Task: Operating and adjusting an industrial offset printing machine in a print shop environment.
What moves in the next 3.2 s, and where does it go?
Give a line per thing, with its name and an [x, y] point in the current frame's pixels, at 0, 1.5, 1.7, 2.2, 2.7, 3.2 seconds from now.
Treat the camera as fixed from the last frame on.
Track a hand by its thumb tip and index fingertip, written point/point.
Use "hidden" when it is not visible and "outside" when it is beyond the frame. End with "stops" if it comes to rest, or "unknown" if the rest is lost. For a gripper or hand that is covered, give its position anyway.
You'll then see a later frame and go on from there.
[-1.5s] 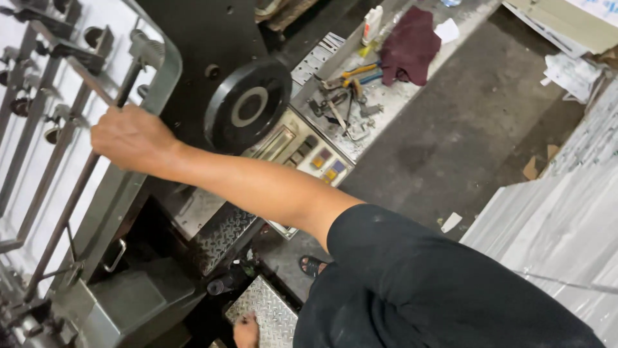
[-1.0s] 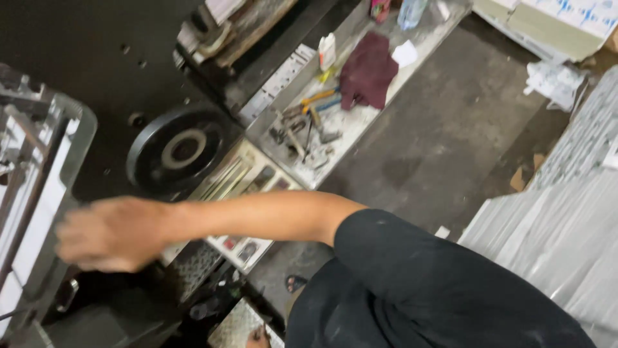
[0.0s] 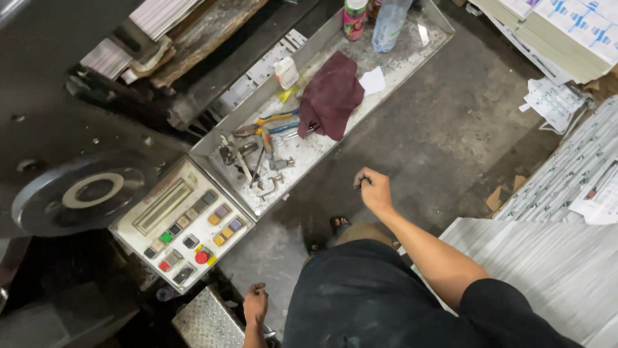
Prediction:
left hand: [261, 288]/[260, 283] [267, 237]/[270, 235] [250, 216]/[245, 233] [258, 167]/[249, 170] stops
right hand: [365, 180]/[357, 181] [372, 94]/[372, 94] [367, 98]/[369, 99] [367, 104]/[369, 101] stops

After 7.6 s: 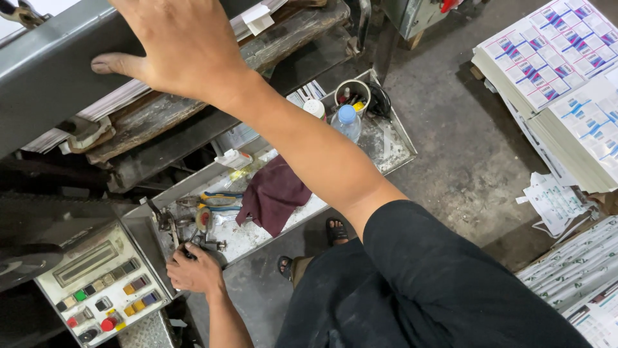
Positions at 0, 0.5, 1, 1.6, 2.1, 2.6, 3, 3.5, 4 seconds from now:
left hand: [190, 245]/[182, 250] [189, 245]/[182, 249] [201, 168]/[196, 166] [239, 6]/[228, 11] [231, 9]/[227, 9] [245, 15]/[246, 3] [247, 16]/outside [246, 16]/outside [246, 11]/[245, 2]

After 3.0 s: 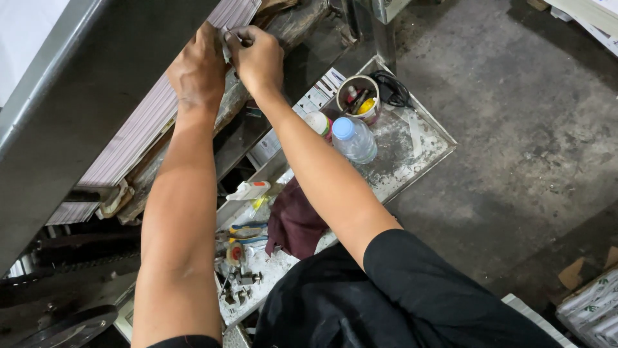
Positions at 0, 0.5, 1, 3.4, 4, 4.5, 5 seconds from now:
folded white paper wedge: [227, 43] [226, 42] [227, 38] [242, 45] [246, 40] [239, 30] [253, 34]
left hand: [211, 38]/[206, 17] [211, 38]/[207, 19] [210, 32]/[206, 23] [207, 32]/[207, 31] [211, 25]/[217, 20] [217, 19]/[224, 7] [225, 28]/[224, 30]

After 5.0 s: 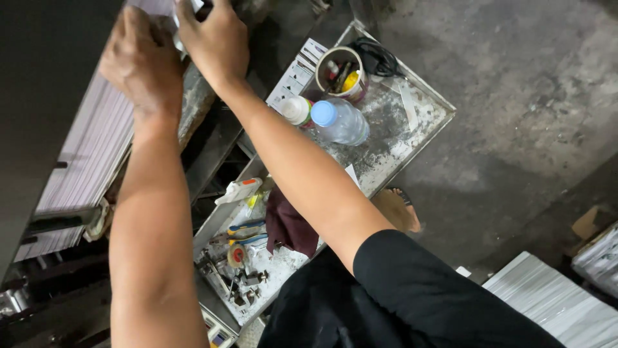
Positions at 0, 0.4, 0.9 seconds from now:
folded white paper wedge: [185, 21] [178, 12] [165, 37]
left hand: [148, 20]/[145, 23] [167, 73]/[160, 79] [206, 224]/[195, 235]
right hand: outside [169, 20]/outside [194, 88]/[197, 85]

